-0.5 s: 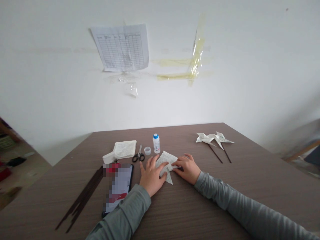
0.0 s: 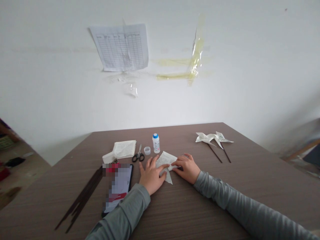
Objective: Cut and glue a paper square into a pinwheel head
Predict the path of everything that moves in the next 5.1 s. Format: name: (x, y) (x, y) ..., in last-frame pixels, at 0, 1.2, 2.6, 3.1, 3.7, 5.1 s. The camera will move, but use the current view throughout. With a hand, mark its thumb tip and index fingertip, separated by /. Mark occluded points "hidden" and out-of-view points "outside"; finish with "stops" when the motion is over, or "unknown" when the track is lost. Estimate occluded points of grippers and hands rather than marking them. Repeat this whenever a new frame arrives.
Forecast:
left hand: (162, 173)/(168, 166) (157, 171)/(162, 164) (162, 173)/(165, 167) (162, 174)/(166, 169) (162, 175)/(165, 168) (163, 178)/(165, 165)

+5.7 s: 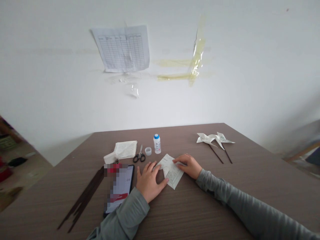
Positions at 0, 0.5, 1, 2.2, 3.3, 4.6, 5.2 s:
white glue bottle with blue top: (157, 144) (157, 144) (156, 144) (175, 144) (173, 155) (171, 157) (176, 152)
right hand: (176, 165)/(170, 162) (166, 153)/(158, 148) (162, 152)/(152, 149) (179, 150)/(172, 147) (166, 159)/(172, 157) (166, 162)/(170, 159) (169, 155)/(173, 152)

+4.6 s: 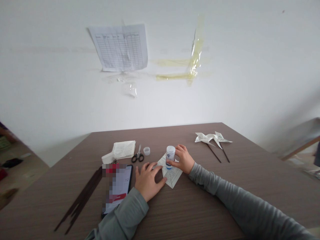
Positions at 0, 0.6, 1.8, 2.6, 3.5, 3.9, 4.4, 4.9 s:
cut paper square: (170, 170) (170, 170) (170, 170) (170, 170) (164, 168) stops
white glue bottle with blue top: (170, 157) (175, 152) (180, 144) (179, 145) (161, 141) (155, 143) stops
left hand: (163, 178)/(163, 168) (162, 179)/(162, 168) (164, 179)/(164, 168) (163, 179)/(163, 168) (154, 176)/(157, 165) (153, 176)/(156, 165) (153, 176)/(155, 165) (157, 175)/(158, 165)
right hand: (165, 162)/(169, 159) (168, 155)/(172, 152) (178, 148)/(177, 147) (177, 150)/(181, 145) (157, 146)/(160, 142) (153, 149)/(154, 144) (162, 150)/(160, 143) (172, 171)/(168, 170)

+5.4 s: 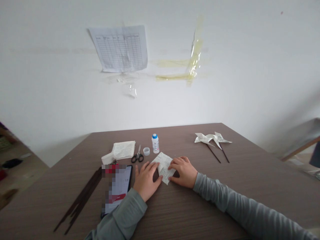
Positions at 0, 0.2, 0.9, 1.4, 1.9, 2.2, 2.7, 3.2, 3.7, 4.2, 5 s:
right hand: (168, 179)/(166, 171) (168, 179)/(166, 172) (168, 180)/(165, 171) (167, 180)/(165, 171) (165, 183)/(165, 170) (166, 181)/(165, 171) (170, 174)/(165, 171) (169, 178)/(166, 175) (168, 179)/(167, 172) (168, 172)/(169, 175) (168, 166)/(168, 169)

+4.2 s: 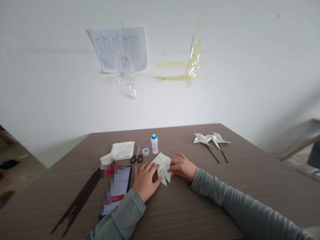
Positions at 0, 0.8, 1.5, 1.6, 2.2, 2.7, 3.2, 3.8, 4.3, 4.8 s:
right hand: (168, 172)/(168, 175) (167, 166)/(167, 170) (167, 167)/(165, 170) (167, 168)/(165, 170) (167, 170)/(164, 169) stops

